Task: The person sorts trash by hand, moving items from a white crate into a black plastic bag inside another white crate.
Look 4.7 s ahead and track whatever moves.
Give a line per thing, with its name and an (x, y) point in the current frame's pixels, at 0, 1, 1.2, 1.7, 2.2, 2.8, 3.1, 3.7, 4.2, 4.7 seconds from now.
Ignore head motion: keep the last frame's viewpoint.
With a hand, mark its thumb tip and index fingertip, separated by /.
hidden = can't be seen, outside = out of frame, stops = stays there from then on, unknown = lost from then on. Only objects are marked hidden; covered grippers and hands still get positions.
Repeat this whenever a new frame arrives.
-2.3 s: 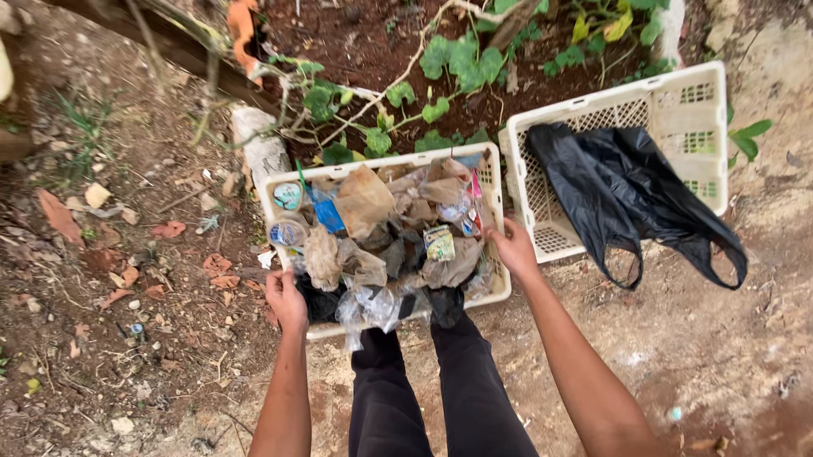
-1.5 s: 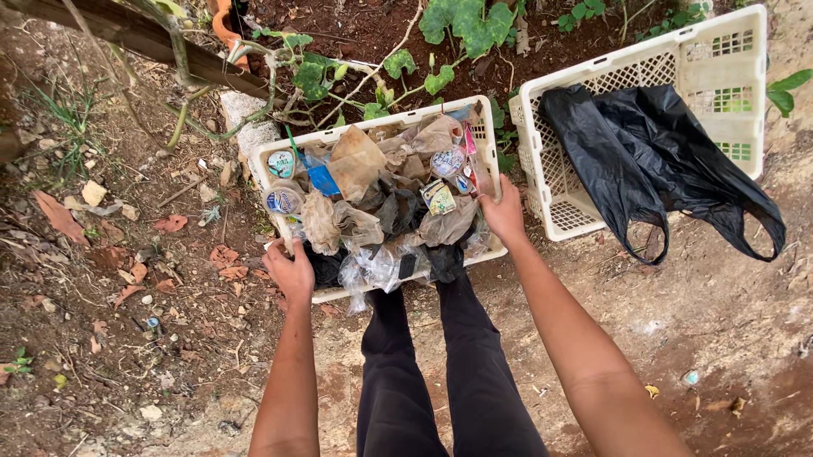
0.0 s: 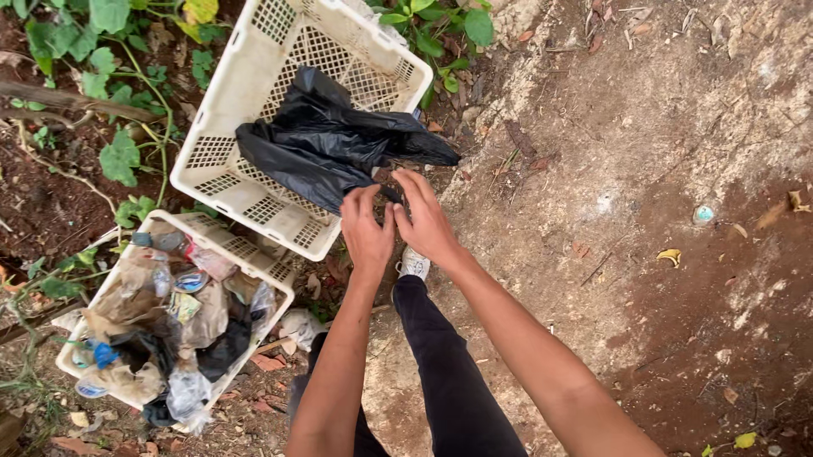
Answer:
black plastic bag with handles: (328, 142) (313, 160) (299, 164) (282, 179) (250, 184) (281, 161) (275, 160) (296, 171) (276, 179) (281, 182)
left hand: (390, 203)/(376, 185) (263, 229)/(269, 220) (252, 230)/(254, 219) (236, 236)/(254, 237) (227, 240)/(217, 235) (278, 180)/(284, 186) (252, 206)/(257, 214) (275, 185)/(277, 190) (259, 270)/(233, 222) (269, 247)/(225, 229)
right hand: (398, 205)/(396, 171) (389, 114)/(383, 110) (370, 109)/(371, 98) (332, 98)/(338, 106) (278, 201)/(270, 199) (314, 203)/(308, 194) (324, 205)/(285, 169) (320, 192)/(324, 188) (343, 161)/(311, 107) (295, 250)/(284, 238)

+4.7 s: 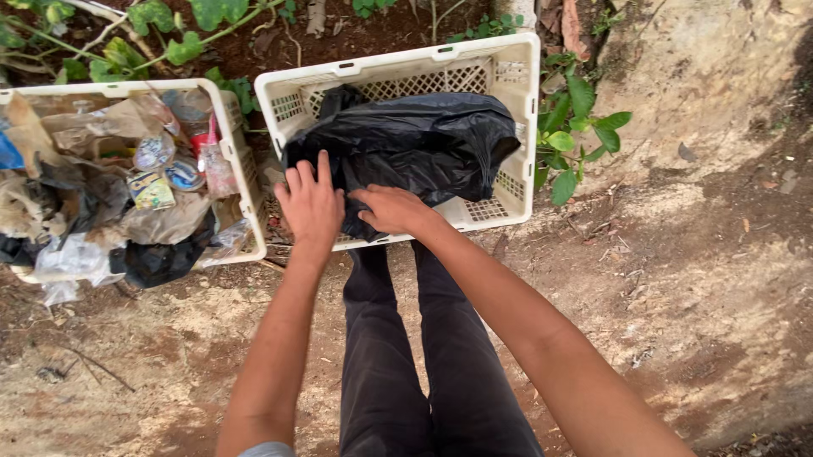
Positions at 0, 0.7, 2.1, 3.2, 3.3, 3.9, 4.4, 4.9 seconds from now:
black plastic bag with handles: (404, 152) (404, 163) (392, 157) (421, 155) (423, 156) (401, 130) (399, 147) (404, 147)
left hand: (339, 193)/(319, 150) (328, 177)/(295, 157) (371, 197)/(312, 202) (320, 201)/(299, 200) (379, 198)/(378, 192) (363, 157)/(363, 105) (380, 172)/(374, 120) (390, 170)/(377, 121)
right hand: (361, 214)/(352, 192) (453, 138)/(458, 109) (459, 170)/(487, 162) (498, 168)/(515, 161) (471, 163)/(479, 157) (456, 144)/(453, 104) (435, 150)/(427, 115) (431, 167)/(431, 119)

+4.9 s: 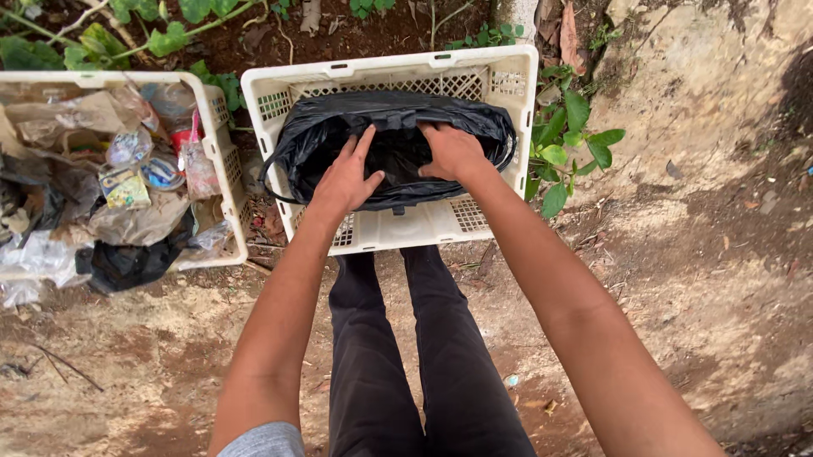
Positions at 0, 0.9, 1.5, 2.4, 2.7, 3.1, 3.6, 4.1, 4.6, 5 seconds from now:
wad of black and clear plastic scraps: (133, 254) (133, 254) (132, 246) (143, 252) (175, 250) (187, 249) (199, 256) (166, 255) (180, 238) (176, 237)
left hand: (379, 173)/(367, 121) (174, 243)/(147, 226) (157, 260)/(102, 253) (165, 262)/(130, 258) (168, 261)/(146, 248) (147, 265)/(147, 252) (174, 262)/(169, 244) (153, 257)/(147, 240) (182, 239)/(181, 228) (186, 242)/(179, 229)
right hand: (422, 172)/(423, 123) (180, 229)/(169, 202) (152, 257)/(95, 230) (159, 265)/(150, 248) (189, 250)/(184, 237) (213, 233)/(202, 226) (206, 249)/(186, 229) (181, 239)/(173, 225) (206, 241)/(200, 219) (207, 238)/(199, 221)

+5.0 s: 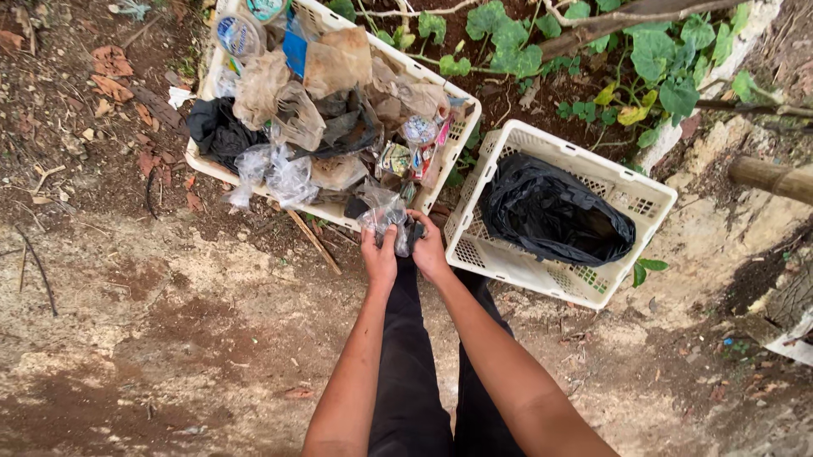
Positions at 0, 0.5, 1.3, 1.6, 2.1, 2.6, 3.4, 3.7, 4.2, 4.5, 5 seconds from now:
black plastic bag with handles: (556, 212) (556, 212) (556, 212) (556, 212) (558, 225) (576, 220) stops
wad of black and clear plastic scraps: (387, 218) (434, 229) (563, 214) (561, 215) (571, 226) (557, 219) stops
bunch of dark wrappers and clear plastic: (318, 152) (318, 152) (318, 152) (318, 152) (318, 152) (318, 152) (318, 152) (318, 152) (332, 167) (338, 180) (334, 182)
left hand: (392, 226)/(385, 212) (433, 238)/(425, 220) (563, 226)/(539, 212) (554, 246)/(539, 225) (548, 227)/(528, 190) (551, 250)/(550, 216) (475, 206)/(470, 177) (392, 191)/(377, 169) (349, 189)/(336, 186) (346, 187)/(309, 169) (352, 180)/(318, 158)
right hand: (402, 231)/(402, 213) (437, 236)/(441, 218) (565, 227)/(559, 216) (551, 245)/(563, 221) (589, 227)/(588, 225) (557, 230)/(563, 216) (501, 192)/(507, 171) (406, 171)/(413, 132) (358, 193)/(360, 141) (375, 194)/(366, 151) (368, 211)/(354, 171)

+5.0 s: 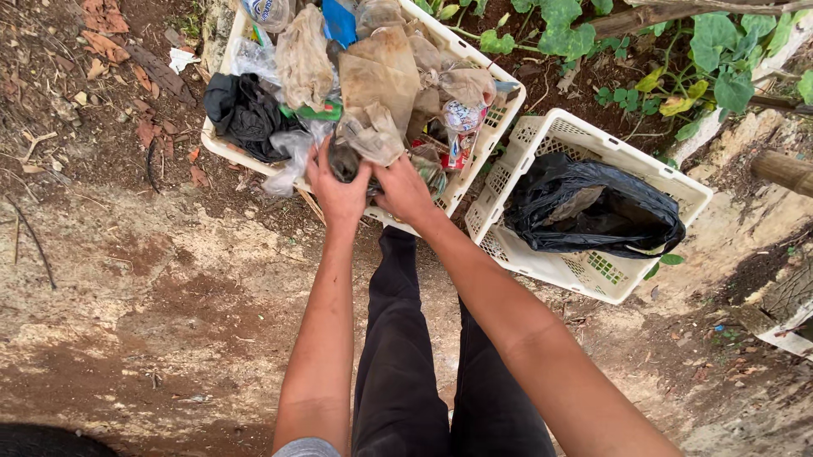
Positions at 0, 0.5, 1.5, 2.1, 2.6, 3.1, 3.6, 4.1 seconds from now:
bunch of dark wrappers and clear plastic: (346, 163) (358, 180) (378, 181) (362, 175) (355, 171) (368, 182) (389, 219) (567, 232)
left hand: (367, 162)/(328, 135) (355, 188)/(340, 174) (383, 192)/(352, 179) (390, 190)/(369, 173) (345, 171)/(286, 165) (357, 171)/(342, 156) (374, 205)/(365, 182) (556, 220)/(548, 195)
right hand: (380, 195)/(368, 151) (398, 208)/(391, 177) (418, 172)/(452, 140) (388, 198)/(382, 150) (399, 203)/(403, 164) (394, 217)/(396, 190) (402, 256)/(407, 217) (563, 273)/(586, 240)

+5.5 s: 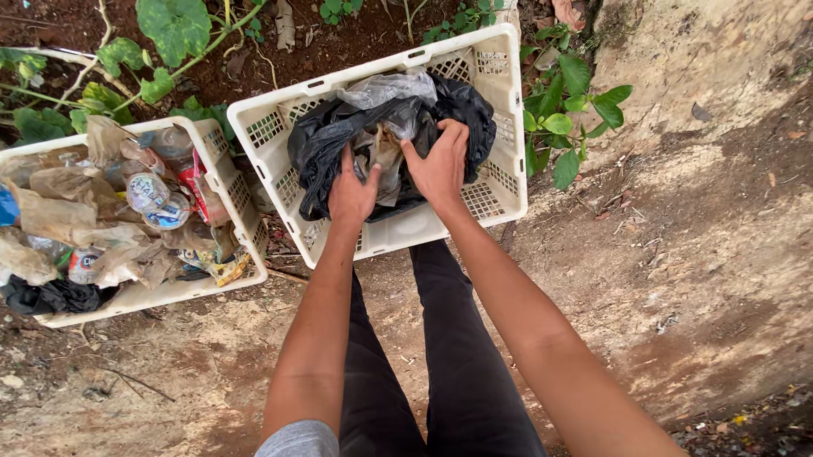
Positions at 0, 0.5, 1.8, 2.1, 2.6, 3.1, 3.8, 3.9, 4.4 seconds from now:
black plastic bag with handles: (391, 146) (394, 142) (383, 151) (374, 156) (374, 156) (378, 148) (384, 161) stops
bunch of dark wrappers and clear plastic: (385, 133) (390, 136) (387, 142) (386, 144) (374, 130) (376, 145) (386, 161) stops
left hand: (377, 169)/(342, 140) (388, 163)/(364, 132) (400, 177)/(388, 139) (391, 177)/(391, 143) (372, 187)/(376, 149) (390, 182)/(393, 149) (362, 181)/(372, 161) (373, 193)/(384, 164) (386, 200)/(384, 169)
right hand: (406, 143)/(443, 123) (412, 105)/(421, 106) (402, 160)/(430, 126) (409, 163)/(405, 143) (391, 138)/(400, 132) (397, 178)/(390, 161) (449, 193)/(448, 184) (433, 190)/(431, 167) (393, 187)/(370, 155)

